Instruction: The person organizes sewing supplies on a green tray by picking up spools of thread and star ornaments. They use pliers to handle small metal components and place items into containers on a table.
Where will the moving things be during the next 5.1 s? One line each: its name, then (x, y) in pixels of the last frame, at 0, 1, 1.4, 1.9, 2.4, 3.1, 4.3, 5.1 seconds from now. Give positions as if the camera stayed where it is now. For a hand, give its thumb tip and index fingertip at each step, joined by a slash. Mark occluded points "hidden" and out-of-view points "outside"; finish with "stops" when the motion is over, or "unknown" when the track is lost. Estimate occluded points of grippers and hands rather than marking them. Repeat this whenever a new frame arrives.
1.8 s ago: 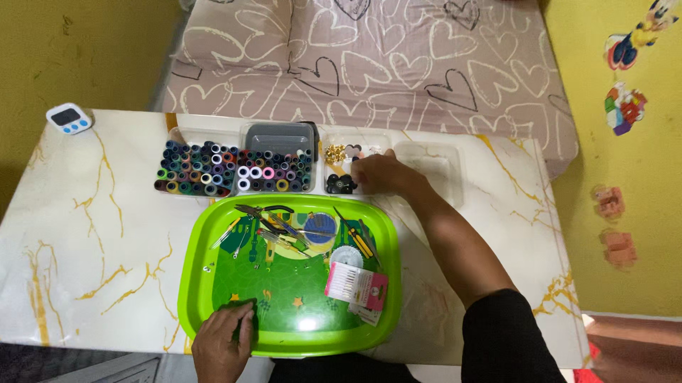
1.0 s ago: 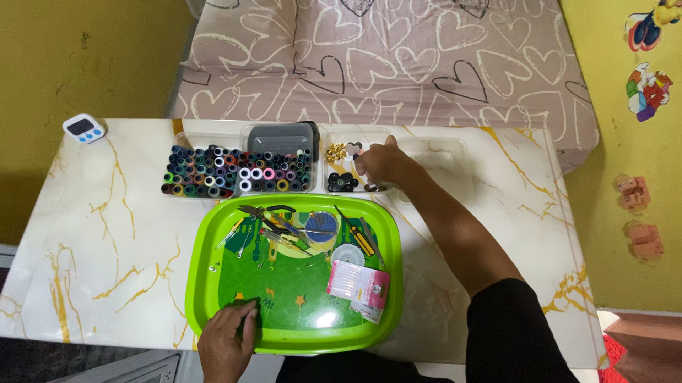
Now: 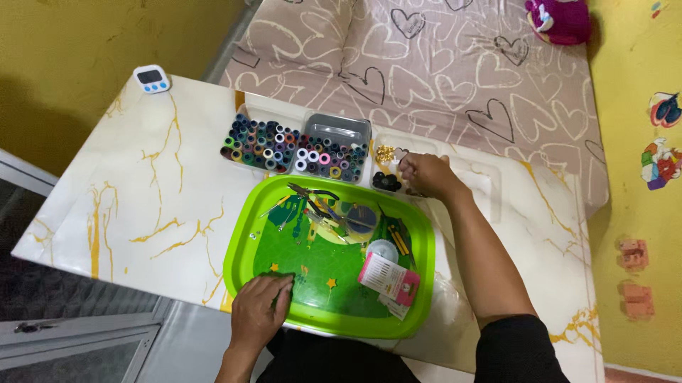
left hand: (289, 287)/(290, 277) (223, 283)/(216, 267) (219, 283)/(217, 268) (213, 290)/(210, 276) (216, 287)/(217, 269) (220, 285)/(217, 270) (213, 284)/(216, 267) (210, 294)/(213, 271)
right hand: (410, 175)/(406, 173) (256, 238)/(260, 239) (264, 240)/(267, 238) (410, 186)/(409, 188) (392, 185)/(398, 188) (253, 263)/(252, 262) (414, 185)/(411, 189) (395, 183)/(389, 177)

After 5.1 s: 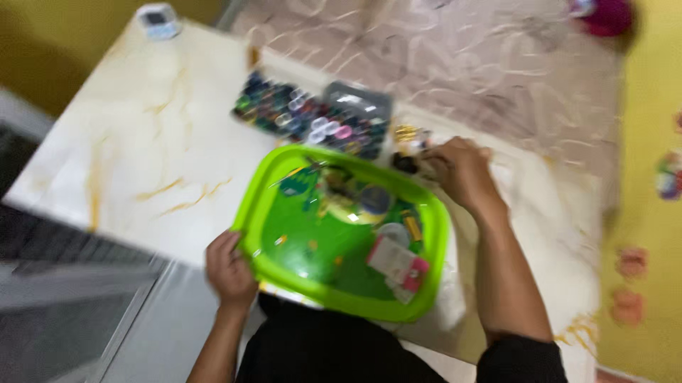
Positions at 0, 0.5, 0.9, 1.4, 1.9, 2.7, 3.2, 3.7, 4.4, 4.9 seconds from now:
left hand: (233, 257)/(238, 234) (241, 252)/(242, 236) (246, 251)/(248, 233) (246, 251)/(252, 232) (245, 250)/(248, 234) (248, 248)/(250, 232) (246, 252)/(250, 235) (247, 249)/(248, 233) (240, 249)/(245, 233) (238, 249)/(244, 233)
right hand: (433, 167)/(428, 160) (286, 250)/(281, 248) (289, 243)/(283, 238) (277, 230)/(277, 217) (328, 209)/(331, 213) (443, 173)/(445, 181) (438, 171)/(437, 169) (288, 258)/(281, 244) (287, 254)/(285, 248) (437, 157)/(436, 159)

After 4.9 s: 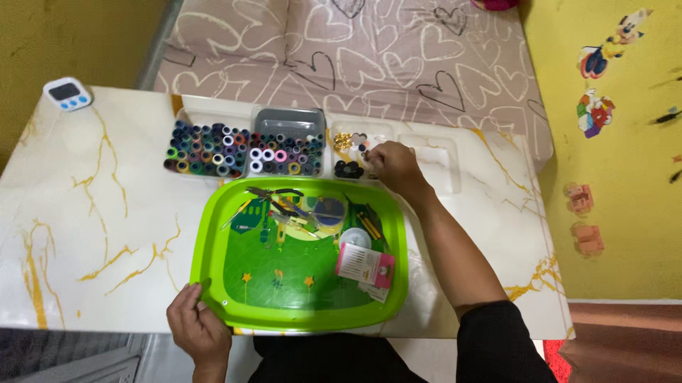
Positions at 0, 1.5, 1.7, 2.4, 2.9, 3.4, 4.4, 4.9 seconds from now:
green plastic tray: (299, 255) (299, 255) (299, 255) (305, 259) (309, 257) (332, 249) (313, 261) (313, 261)
pair of yellow-handled screwdrivers: (367, 222) (367, 222) (367, 222) (367, 222) (367, 222) (367, 222) (375, 219) (379, 216)
pink and white needle pack: (365, 265) (365, 265) (365, 265) (365, 265) (365, 265) (379, 264) (334, 282) (332, 284)
small white packet: (374, 292) (374, 292) (374, 292) (374, 292) (374, 292) (392, 289) (380, 292) (380, 292)
left hand: (198, 304)/(199, 286) (201, 303)/(200, 283) (199, 303)/(200, 283) (178, 316)/(174, 309) (173, 319)/(165, 311) (199, 295)/(196, 292) (304, 294)/(300, 267) (300, 293)/(295, 267)
right hand: (372, 156)/(371, 158) (236, 301)/(235, 302) (251, 293)/(253, 291) (371, 175)/(375, 179) (371, 179)/(370, 181) (387, 243)/(384, 240) (361, 236)/(361, 230) (377, 224)/(377, 217)

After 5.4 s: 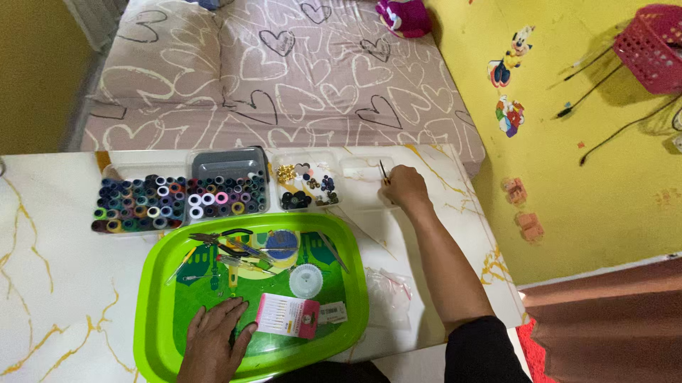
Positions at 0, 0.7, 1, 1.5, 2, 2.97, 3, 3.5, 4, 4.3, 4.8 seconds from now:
metal tweezers: (332, 251) (332, 251) (332, 251) (332, 251) (303, 261) (259, 325) (260, 324) (260, 320) (315, 259) (377, 168) (378, 175)
left hand: (252, 329)/(244, 302) (248, 332)/(241, 306) (248, 331)/(240, 308) (246, 330)/(238, 309) (246, 331)/(239, 310) (249, 330)/(249, 320) (249, 330)/(249, 318) (246, 331)/(245, 318) (229, 319)/(230, 309) (243, 317)/(244, 308) (240, 317)/(241, 307)
right hand: (388, 191)/(393, 188) (378, 185)/(392, 182) (379, 185)/(387, 187) (329, 244)/(326, 245) (314, 273)/(308, 258) (273, 335)/(273, 327) (272, 334)/(273, 327) (270, 330)/(273, 321) (312, 262)/(315, 258) (386, 182)/(389, 179) (386, 188)/(390, 192)

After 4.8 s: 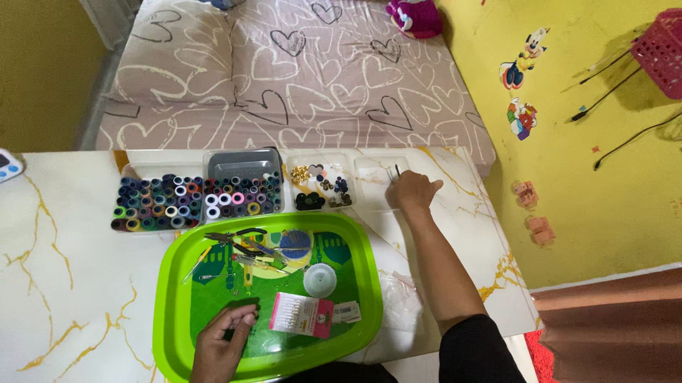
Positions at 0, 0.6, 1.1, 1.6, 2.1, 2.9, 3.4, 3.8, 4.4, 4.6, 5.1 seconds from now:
black-handled pliers: (237, 239) (237, 239) (237, 239) (225, 252) (238, 270) (294, 271) (386, 165) (390, 174) (383, 184) stops
blue seam ripper: hidden hidden hidden hidden hidden (259, 259) (259, 259) (259, 259) (259, 259) (259, 259) (251, 289)
left hand: (250, 318)/(252, 308) (253, 320)/(256, 310) (255, 318)/(258, 307) (257, 317)/(259, 307) (253, 317)/(256, 307) (250, 317)/(251, 306) (255, 314)/(257, 302) (256, 316)/(258, 305) (253, 316)/(255, 306) (253, 315)/(256, 305) (240, 314)/(221, 292)
right hand: (397, 189)/(401, 193) (397, 183)/(402, 186) (255, 241)/(261, 239) (244, 245)/(247, 238) (259, 258)/(252, 252) (301, 301)/(286, 279) (376, 183)/(388, 178) (383, 195)/(402, 196) (326, 228)/(330, 226) (280, 265)/(280, 268) (271, 293)/(264, 287)

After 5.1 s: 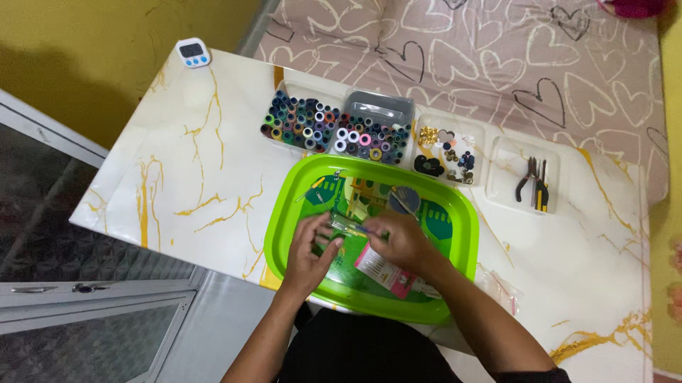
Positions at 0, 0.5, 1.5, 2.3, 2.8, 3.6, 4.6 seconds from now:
blue seam ripper: (356, 227) (357, 268) (373, 260) (368, 283) (372, 274) (378, 260) (365, 263)
left hand: (341, 243)/(333, 218) (361, 277)/(366, 263) (353, 255)/(348, 245) (368, 291)/(368, 281) (333, 257)/(332, 252) (343, 259)/(342, 251) (353, 269)/(353, 261)
right hand: (371, 238)/(366, 230) (367, 276)/(357, 264) (375, 268)/(373, 259) (373, 291)/(367, 283) (420, 266)/(411, 256) (389, 266)/(382, 258) (381, 272)/(374, 264)

